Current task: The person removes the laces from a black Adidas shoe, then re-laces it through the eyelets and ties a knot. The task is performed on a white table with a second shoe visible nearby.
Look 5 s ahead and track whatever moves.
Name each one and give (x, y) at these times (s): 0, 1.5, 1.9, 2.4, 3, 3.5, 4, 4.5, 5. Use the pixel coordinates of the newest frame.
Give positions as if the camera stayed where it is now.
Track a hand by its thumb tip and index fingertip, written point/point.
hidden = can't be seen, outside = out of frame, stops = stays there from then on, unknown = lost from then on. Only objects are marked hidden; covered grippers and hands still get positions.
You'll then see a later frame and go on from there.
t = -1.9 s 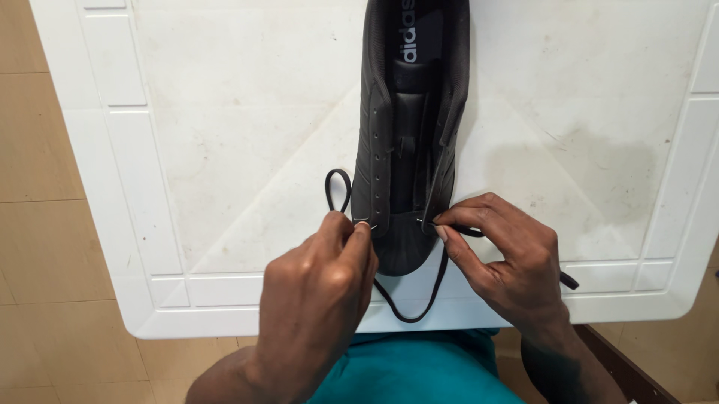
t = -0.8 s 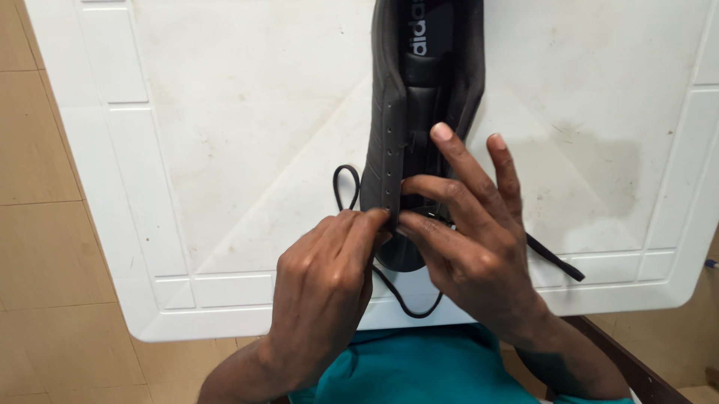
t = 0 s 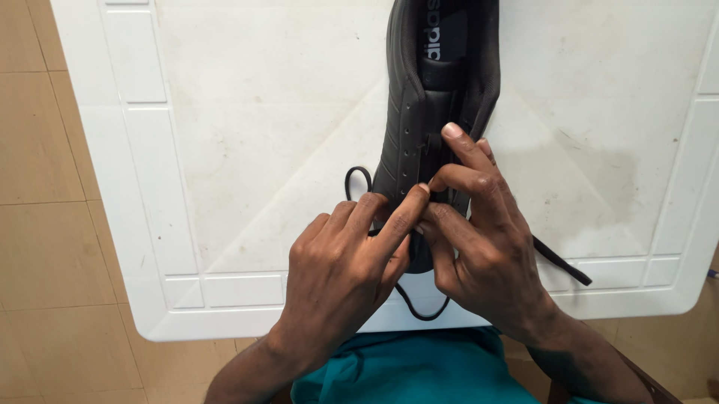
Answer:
black Adidas shoe, unlaced: (433, 126) (432, 118) (431, 117) (431, 119) (435, 114) (435, 110) (434, 112) (441, 103) (445, 108)
black shoelace: (429, 283) (446, 286) (446, 282) (449, 280) (446, 276) (448, 278) stops
left hand: (404, 235)/(418, 182) (424, 221)/(427, 205) (424, 218)/(425, 202) (429, 225)/(420, 215) (424, 214)/(425, 202) (418, 217)/(425, 196) (406, 221)/(403, 213) (414, 216)/(422, 196) (415, 226)/(427, 177)
right hand: (423, 213)/(419, 212) (436, 241)/(446, 188) (438, 234)/(445, 187) (441, 229)/(453, 193) (441, 227)/(454, 192) (436, 225)/(451, 196) (434, 216)/(446, 207) (435, 209)/(438, 194) (425, 212)/(431, 207)

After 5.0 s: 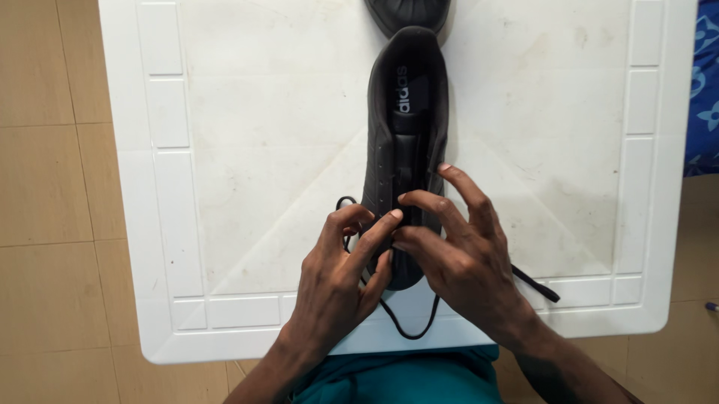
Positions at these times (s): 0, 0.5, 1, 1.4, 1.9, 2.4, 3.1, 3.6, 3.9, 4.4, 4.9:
left hand: (388, 254)/(393, 210) (385, 256)/(392, 228) (411, 241)/(403, 223) (407, 240)/(402, 220) (399, 238)/(400, 219) (401, 233)/(403, 214) (421, 252)/(411, 208) (405, 233)/(393, 230) (400, 235)/(396, 231) (384, 225)/(387, 222) (402, 221)/(404, 205)
right hand: (395, 241)/(401, 237) (423, 224)/(429, 221) (409, 241)/(416, 218) (414, 244)/(420, 216) (415, 249)/(420, 222) (409, 251)/(415, 220) (426, 227)/(420, 222) (412, 231)/(415, 219) (408, 237)/(413, 212) (402, 236)/(401, 220) (415, 232)/(420, 226)

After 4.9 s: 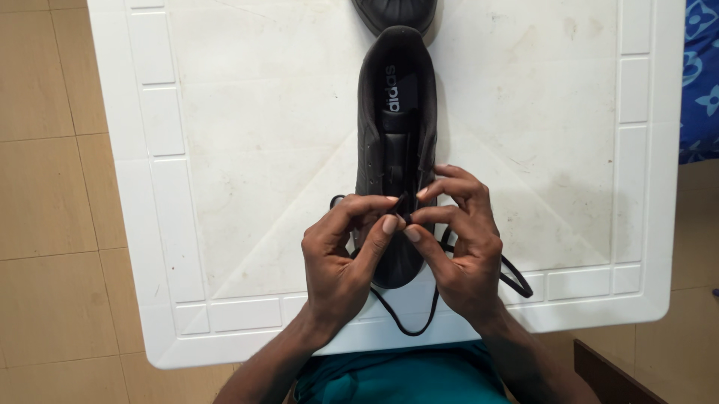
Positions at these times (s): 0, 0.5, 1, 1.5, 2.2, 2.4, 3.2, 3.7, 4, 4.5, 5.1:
black Adidas shoe, unlaced: (397, 155) (397, 155) (397, 155) (397, 155) (397, 155) (397, 155) (397, 155) (397, 155) (397, 155) (397, 155) (392, 174)
black shoelace: (418, 292) (417, 292) (420, 294) (418, 296) (418, 294) (420, 295) (420, 296) (420, 299) (423, 302) (422, 301) (418, 312)
left hand: (393, 222)/(395, 208) (411, 229)/(411, 215) (405, 221)/(403, 215) (405, 214)/(405, 209) (420, 218)/(417, 212) (420, 221)/(415, 209) (415, 214)/(415, 210) (417, 217)/(417, 210) (423, 228)/(427, 217) stops
right hand: (407, 234)/(412, 228) (411, 230)/(417, 224) (419, 223)/(422, 218) (421, 226)/(419, 219) (434, 221)/(427, 212) (429, 222)/(425, 213) (382, 274)/(427, 166) (414, 228)/(417, 208) (416, 235)/(419, 216) (415, 278)/(431, 170) (383, 271)/(441, 142)

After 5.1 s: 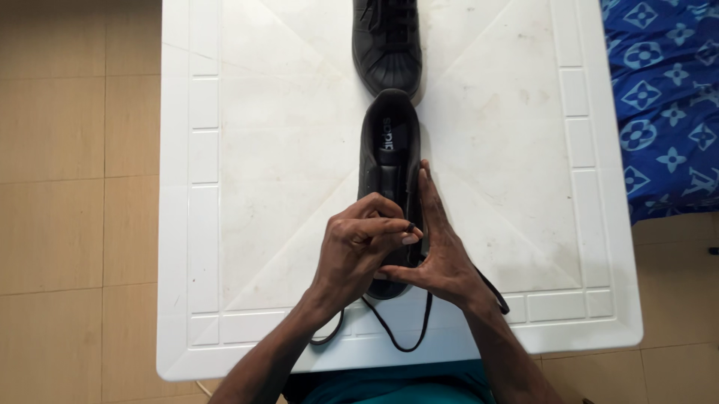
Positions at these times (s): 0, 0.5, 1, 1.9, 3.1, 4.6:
black Adidas shoe, unlaced: (389, 186) (396, 189) (392, 231) stops
black shoelace: (410, 309) (414, 305) (407, 303) (431, 294) (415, 221) (392, 262)
left hand: (410, 233)/(415, 230) (420, 210)/(424, 203) (444, 187)/(446, 178) (494, 161)/(500, 145) outside/(503, 28) outside
right hand: (380, 278)/(426, 171) (376, 272)/(421, 170) (378, 292)/(416, 239) (355, 336)/(374, 278) (381, 315)/(384, 294) (411, 238)/(422, 195)

